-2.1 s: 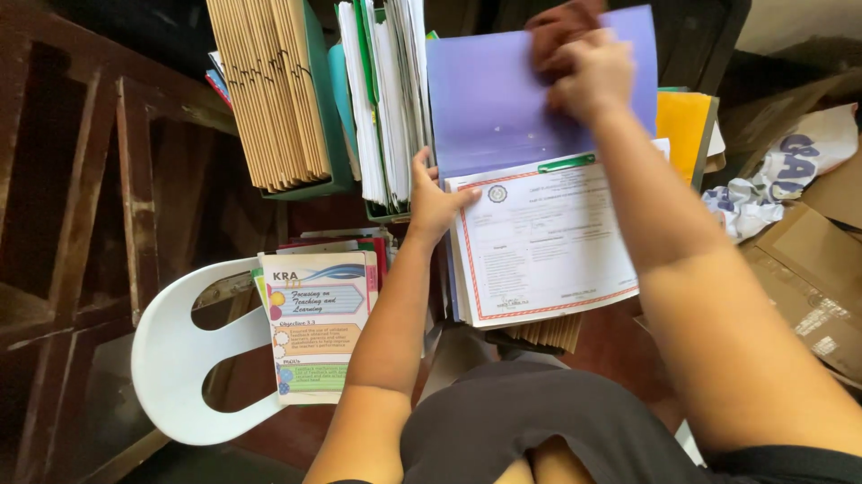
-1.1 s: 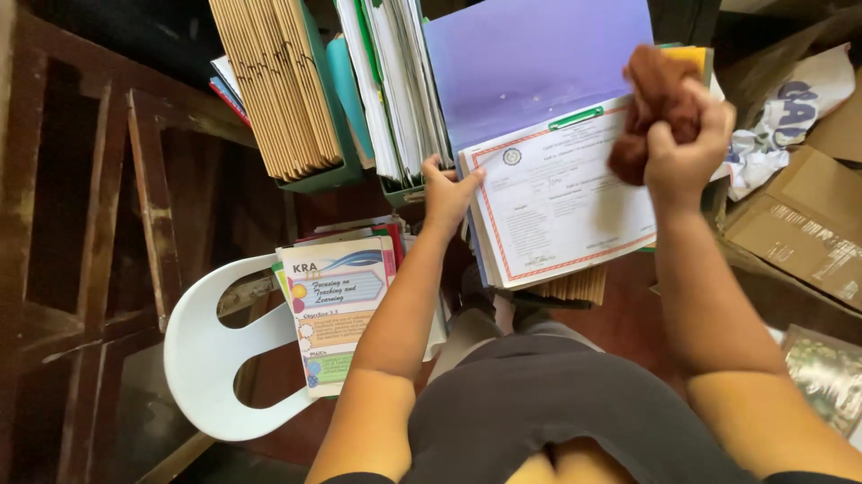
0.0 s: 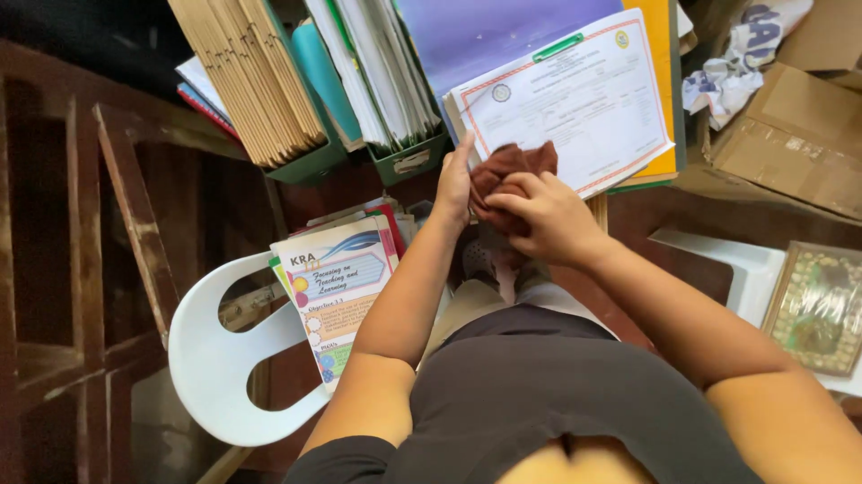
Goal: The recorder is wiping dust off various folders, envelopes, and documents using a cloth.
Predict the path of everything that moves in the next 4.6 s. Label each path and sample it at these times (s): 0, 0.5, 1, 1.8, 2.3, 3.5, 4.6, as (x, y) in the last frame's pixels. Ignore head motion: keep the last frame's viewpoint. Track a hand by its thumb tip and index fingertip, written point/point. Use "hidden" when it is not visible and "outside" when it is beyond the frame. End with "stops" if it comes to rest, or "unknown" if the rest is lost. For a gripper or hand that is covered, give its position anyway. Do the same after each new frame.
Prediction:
brown cloth: (506, 180) (678, 134) (636, 160) (609, 115) (579, 181) (584, 168) (593, 162)
purple Teachers' IPCRF folder with fastened papers: (559, 105) (527, 102) (465, 89) (465, 78) (480, 81) (524, 69) (537, 70)
left hand: (475, 128)/(478, 145) (470, 158)/(452, 138) (397, 144)/(377, 133) (498, 142)/(495, 95) (532, 157)/(539, 98) (574, 120)/(571, 96) (582, 131)/(580, 103)
right hand: (513, 237)/(490, 200) (674, 154)/(699, 113) (634, 162)/(652, 131) (618, 104)/(638, 81) (587, 150)/(588, 145) (584, 151)/(591, 132) (599, 122)/(602, 121)

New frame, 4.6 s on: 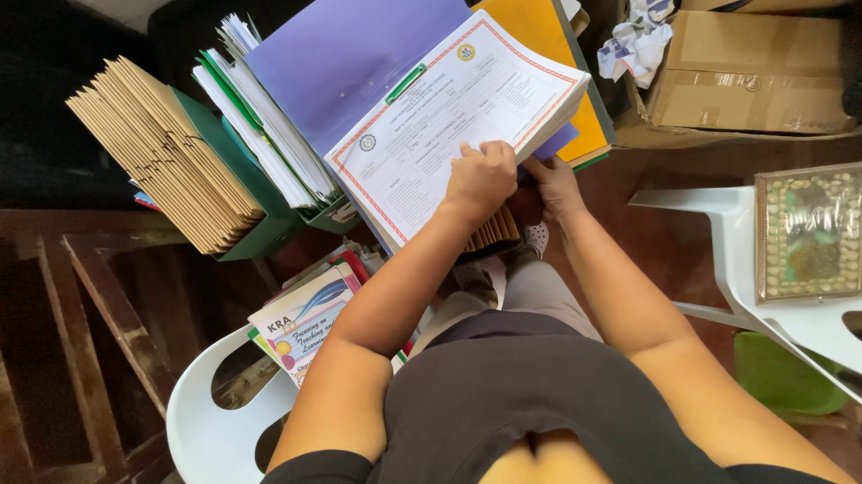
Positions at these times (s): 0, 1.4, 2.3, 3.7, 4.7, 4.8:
brown cloth: (528, 196) (559, 244) (586, 229) (540, 89) (412, 203) (427, 164)
purple Teachers' IPCRF folder with fastened papers: (447, 124) (454, 152) (449, 126) (448, 97) (471, 106) (473, 107)
left hand: (509, 168)/(498, 144) (398, 129)/(390, 101) (386, 65)/outside (421, 37)/outside (449, 49)/(424, 8) (448, 51)/(423, 12)
right hand: (521, 158)/(526, 153) (553, 209)/(548, 205) (578, 193)/(579, 203) (547, 121)/(543, 90) (423, 218)/(395, 207) (451, 176)/(433, 159)

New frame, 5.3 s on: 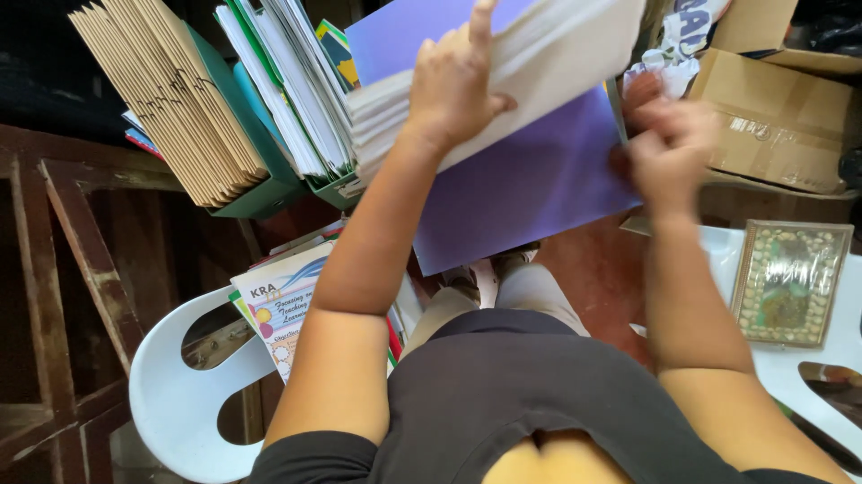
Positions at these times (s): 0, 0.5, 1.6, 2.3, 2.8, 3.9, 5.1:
brown cloth: (638, 113) (598, 81) (600, 91) (563, 130) (571, 136) (491, 153) (578, 158)
purple Teachers' IPCRF folder with fastened papers: (509, 124) (517, 139) (512, 135) (514, 150) (507, 163) (521, 146) (508, 145)
left hand: (510, 101)/outside (525, 173)/(512, 96) (529, 181)/(519, 118) (519, 190)/(518, 113) (467, 226)/(428, 176) (465, 200)/(436, 165) (443, 255)/(438, 215)
right hand: (651, 134)/(642, 121) (620, 101)/(603, 94) (615, 113)/(607, 100) (576, 169)/(555, 113) (586, 184)/(562, 121) (476, 178)/(488, 156) (600, 148)/(616, 117)

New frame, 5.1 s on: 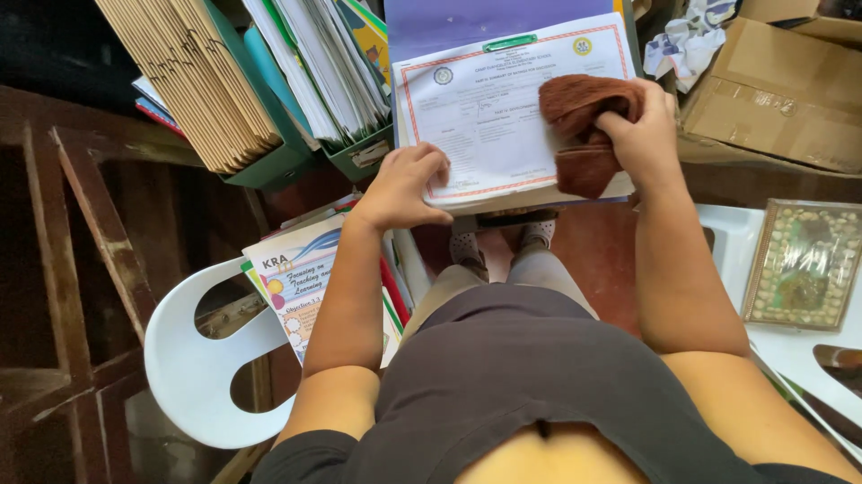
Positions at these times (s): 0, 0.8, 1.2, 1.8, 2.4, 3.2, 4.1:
brown cloth: (585, 128) (612, 121) (600, 118) (563, 123) (568, 118) outside (612, 146)
purple Teachers' IPCRF folder with fastened papers: (515, 110) (501, 110) (508, 100) (485, 87) (487, 80) (490, 80) (502, 84)
left hand: (444, 221)/(440, 180) (457, 138)/(412, 140) (434, 112)/(401, 92) (395, 84)/(370, 72) (469, 74)/(457, 13) (523, 97)/(503, 48) (507, 155)/(494, 158)
right hand: (607, 117)/(626, 86) (621, 108)/(610, 105) (611, 114)/(621, 90) (574, 119)/(590, 98) (590, 108)/(585, 100) outside (605, 95)/(615, 96)

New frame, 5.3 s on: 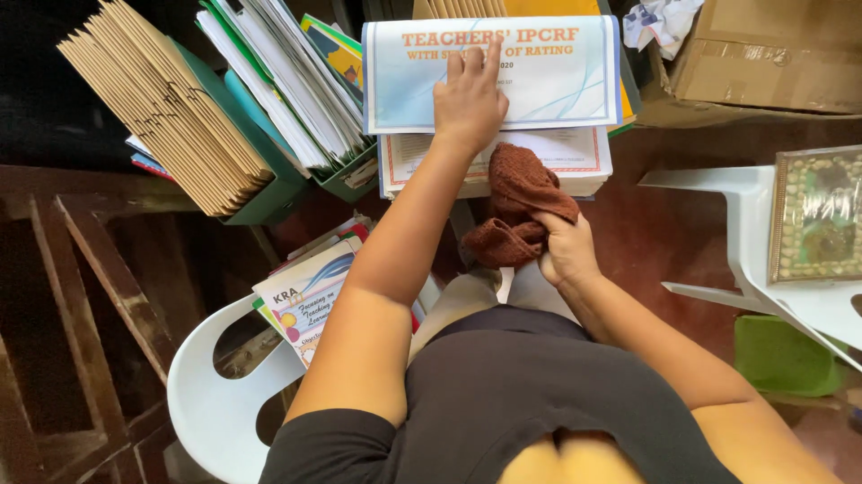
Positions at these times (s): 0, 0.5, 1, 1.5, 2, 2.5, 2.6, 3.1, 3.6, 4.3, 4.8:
brown cloth: (517, 207) (519, 202) (518, 208) (519, 221) (534, 223) (583, 194) (593, 173) (585, 140) (610, 132) (515, 181) (522, 193)
purple Teachers' IPCRF folder with fastened papers: (490, 97) (493, 93) (502, 99) (507, 122) (480, 140) (488, 153) (487, 152) (491, 157) (495, 165) (491, 157) (491, 156)
left hand: (493, 87)/(490, 34) (481, 54)/(461, 25) (468, 44)/(454, 33) (453, 95)/(434, 66) (408, 87)/(404, 114) (428, 142)/(430, 146) (430, 159)/(433, 151) (446, 199)/(433, 165) (418, 166)/(441, 164) (433, 157)/(428, 165) (430, 157)/(427, 164)
right hand: (538, 212)/(540, 195) (542, 208)/(542, 194) (538, 203)/(534, 200) (542, 212)/(538, 193) (548, 208)/(540, 197) (583, 194)/(582, 167) (596, 161)/(582, 116) (604, 120)/(588, 88) (654, 96)/(643, 73) (515, 158)/(525, 119) (523, 160)/(580, 103)

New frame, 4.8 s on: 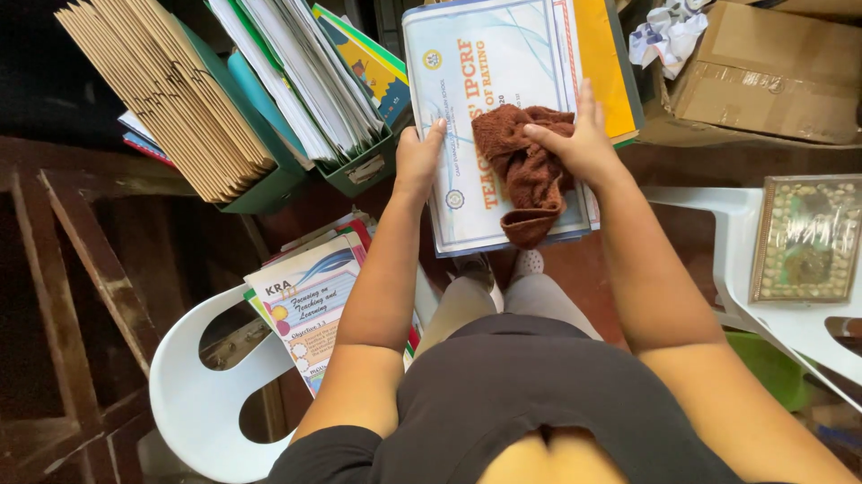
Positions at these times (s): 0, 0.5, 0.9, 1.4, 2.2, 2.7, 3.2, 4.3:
brown cloth: (525, 167) (543, 199) (564, 290) (532, 373) (338, 397) (320, 351) (324, 343) (512, 415)
purple Teachers' IPCRF folder with fastened papers: (498, 128) (514, 147) (516, 219) (486, 279) (327, 319) (320, 283) (324, 283) (334, 301)
left hand: (438, 124)/(434, 133) (477, 186)/(427, 139) (486, 282)/(434, 242) (454, 392)/(408, 347) (294, 419)/(242, 392) (290, 359)/(263, 334) (290, 370)/(266, 343) (460, 399)/(422, 371)
right hand: (531, 133)/(588, 81) (556, 175)/(582, 118) (577, 267)/(593, 219) (539, 353)/(549, 313) (338, 381)/(333, 349) (315, 347)/(313, 313) (345, 352)/(312, 329) (525, 412)/(510, 411)

